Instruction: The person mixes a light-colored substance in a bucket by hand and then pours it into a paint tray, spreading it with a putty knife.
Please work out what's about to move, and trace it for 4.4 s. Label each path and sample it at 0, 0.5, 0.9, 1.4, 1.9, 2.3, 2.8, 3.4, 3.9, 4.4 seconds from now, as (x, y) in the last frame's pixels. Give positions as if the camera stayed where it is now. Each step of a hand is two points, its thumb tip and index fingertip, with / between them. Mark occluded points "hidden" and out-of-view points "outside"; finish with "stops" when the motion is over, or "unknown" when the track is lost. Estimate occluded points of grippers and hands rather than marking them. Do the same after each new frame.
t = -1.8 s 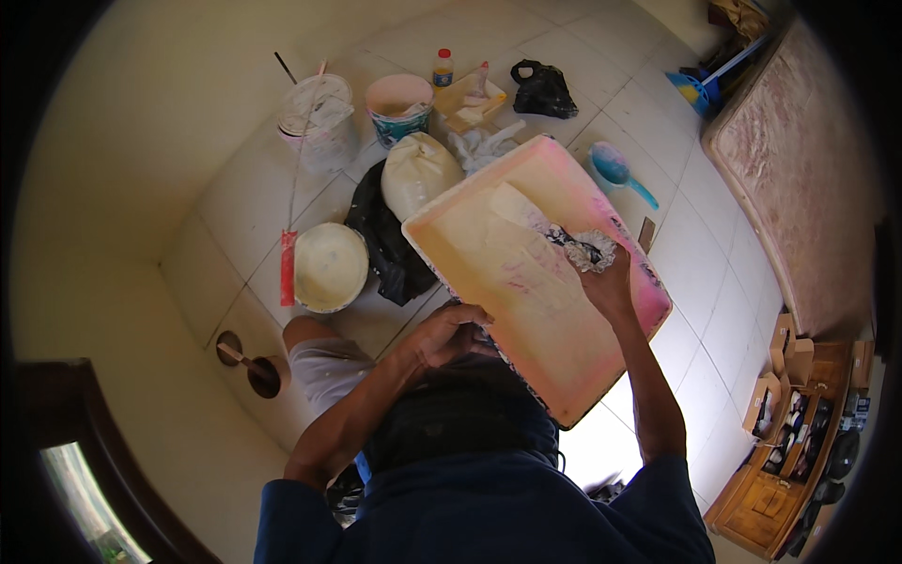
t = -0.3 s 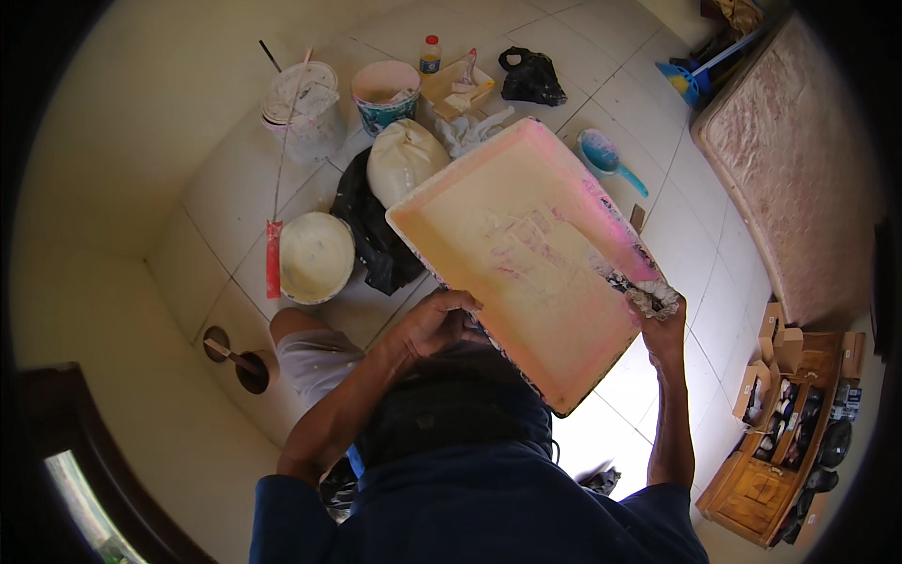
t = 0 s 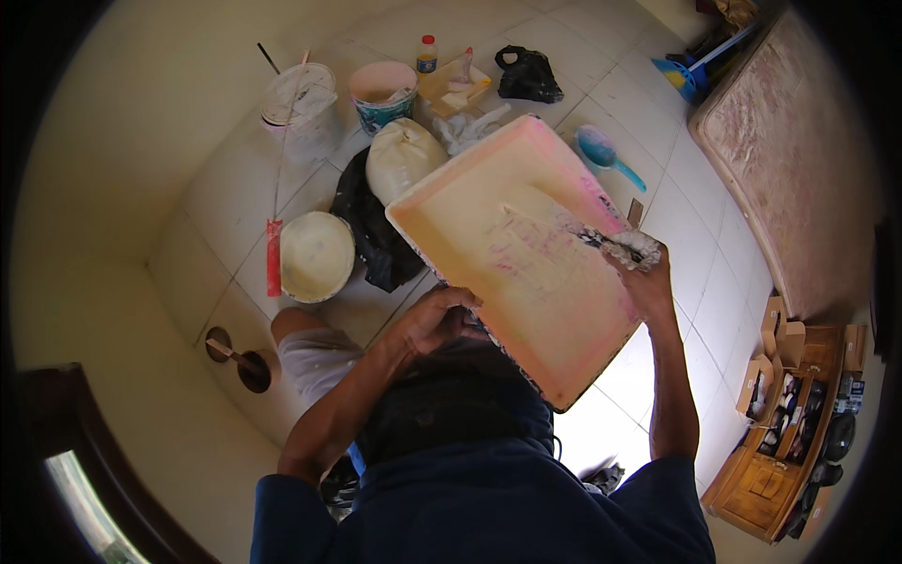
putty knife: (581, 233) (549, 243) (529, 249) (519, 245) (477, 258) (531, 236) (555, 216) (550, 235) (535, 247) (570, 200)
right hand: (610, 254)/(619, 246) (580, 263)/(596, 251) (557, 263)/(572, 249) (545, 273)/(555, 246) (519, 294)/(518, 253) (562, 280)/(564, 241) (572, 244)/(582, 230) (565, 265)/(576, 254) (564, 266)/(572, 255) (578, 224)/(585, 218)

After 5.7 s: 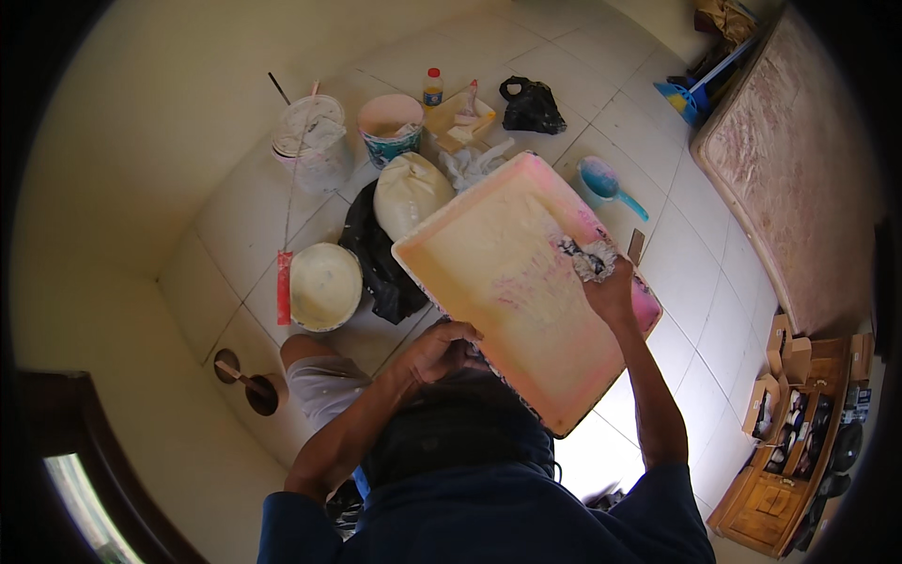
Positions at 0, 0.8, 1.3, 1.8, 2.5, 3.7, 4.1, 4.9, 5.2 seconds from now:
putty knife: (561, 241) (490, 284) (513, 278) (559, 250) (550, 251) (557, 246) (539, 273) (601, 292) (619, 342)
right hand: (575, 264)/(581, 258) (532, 327)/(531, 283) (537, 333)/(540, 286) (573, 284)/(580, 261) (572, 265)/(582, 262) (563, 271)/(576, 258) (563, 286)/(577, 277) (624, 320)/(637, 308) (643, 362)/(649, 362)

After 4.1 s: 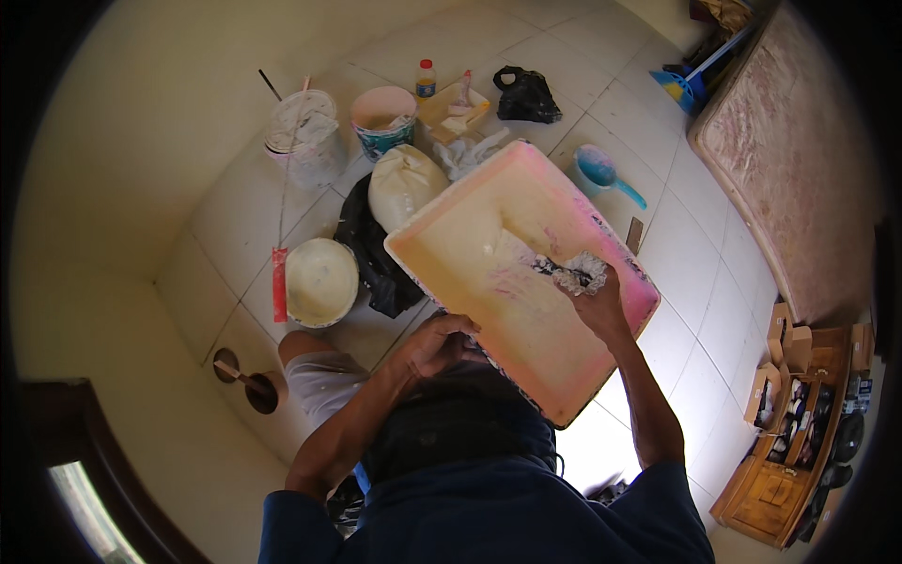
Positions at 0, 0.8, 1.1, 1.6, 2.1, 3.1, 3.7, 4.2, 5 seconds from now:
putty knife: (537, 262) (601, 282) (620, 332) (619, 332) (553, 278) (551, 322) (548, 274) (547, 239) (531, 229)
right hand: (562, 275)/(576, 266) (625, 310)/(637, 297) (644, 352)/(650, 352) (643, 357)/(649, 355) (582, 301)/(594, 286) (580, 344)/(593, 334) (577, 289)/(591, 281) (566, 262)/(577, 257) (562, 235)/(570, 234)

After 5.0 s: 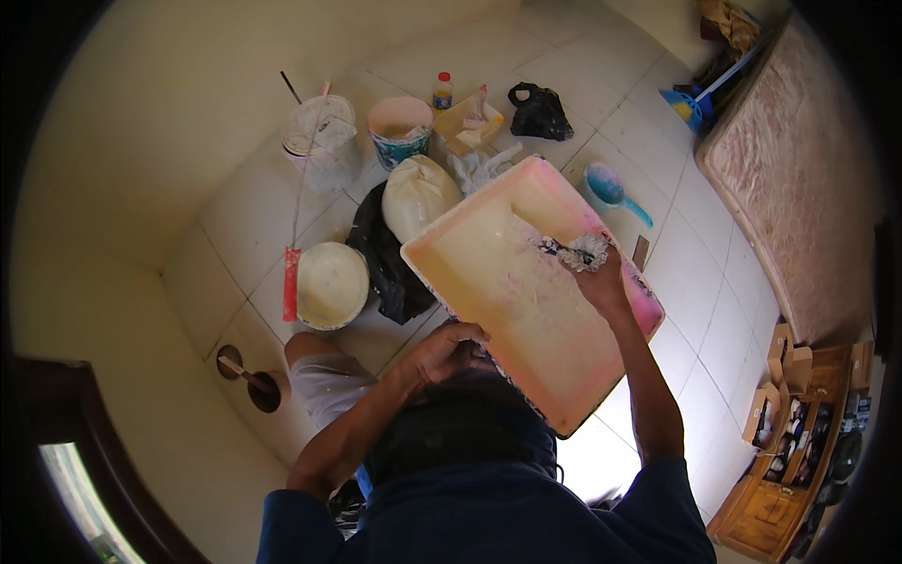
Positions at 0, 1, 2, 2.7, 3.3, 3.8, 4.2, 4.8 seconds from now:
putty knife: (543, 243) (581, 228) (504, 296) (504, 280) (570, 266) (586, 280) (604, 232) (604, 175)
right hand: (572, 249)/(579, 249) (594, 264)/(596, 243) (525, 309)/(540, 300) (538, 328)/(547, 282) (594, 312)/(607, 276) (610, 318)/(620, 294) (640, 250)/(643, 234) (649, 191)/(652, 171)

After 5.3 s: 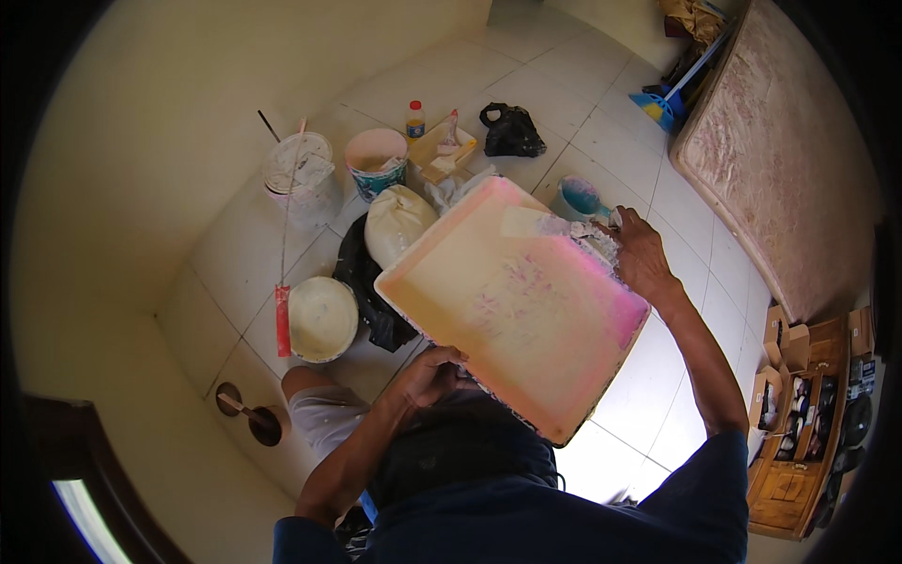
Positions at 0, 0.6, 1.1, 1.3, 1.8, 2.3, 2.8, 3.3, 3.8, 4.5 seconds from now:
pink-stained paint tray: (514, 306) (509, 305) (508, 306) (505, 305) (511, 306) (484, 320) (469, 302) (463, 288) (456, 285) (449, 282)
putty knife: (558, 227) (634, 300) (585, 342) stops
left hand: (463, 356)/(478, 348) (463, 354)/(480, 341) (463, 355)/(480, 343) (464, 354)/(482, 340) (463, 358)/(479, 343) (376, 359)/(434, 354) (318, 296)/(377, 300) (350, 294)/(379, 295) (349, 285)/(376, 287) (370, 316)/(380, 301)
right hand: (619, 255)/(599, 225) (653, 318)/(654, 304) (735, 458)/(715, 428) (653, 437)/(638, 419) (592, 400)/(586, 367) (595, 408)/(579, 371) (600, 361)/(582, 338) (586, 328)/(570, 318) (583, 311)/(573, 301) (380, 170)/(394, 179)

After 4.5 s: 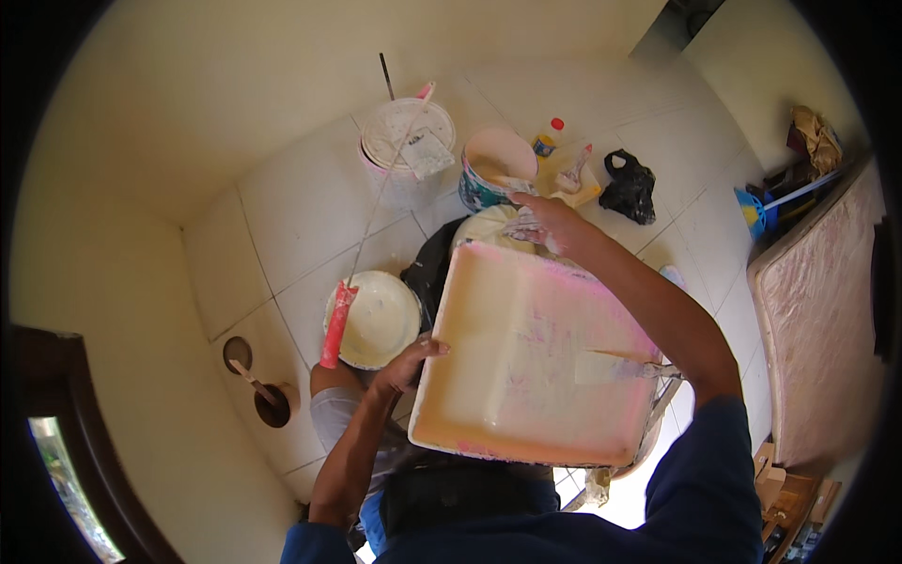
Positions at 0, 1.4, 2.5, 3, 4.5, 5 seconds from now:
pink-stained paint tray: (540, 355) (526, 345) (534, 341) (535, 345) (531, 347) (511, 346)
teal paint bucket with stirring stick: (498, 168) (498, 157) (531, 184) (528, 191) (519, 148) (485, 172)
left hand: (442, 359)/(455, 342) (442, 344)/(455, 331) (444, 331)/(463, 331) (446, 333)/(465, 332) (442, 345)/(459, 339) (437, 350)/(451, 336)
right hand: (511, 196)/(515, 206) (524, 160)/(540, 160) (581, 219)/(593, 202) (574, 233)/(597, 209) (550, 156)/(563, 161) (518, 193)/(522, 182)

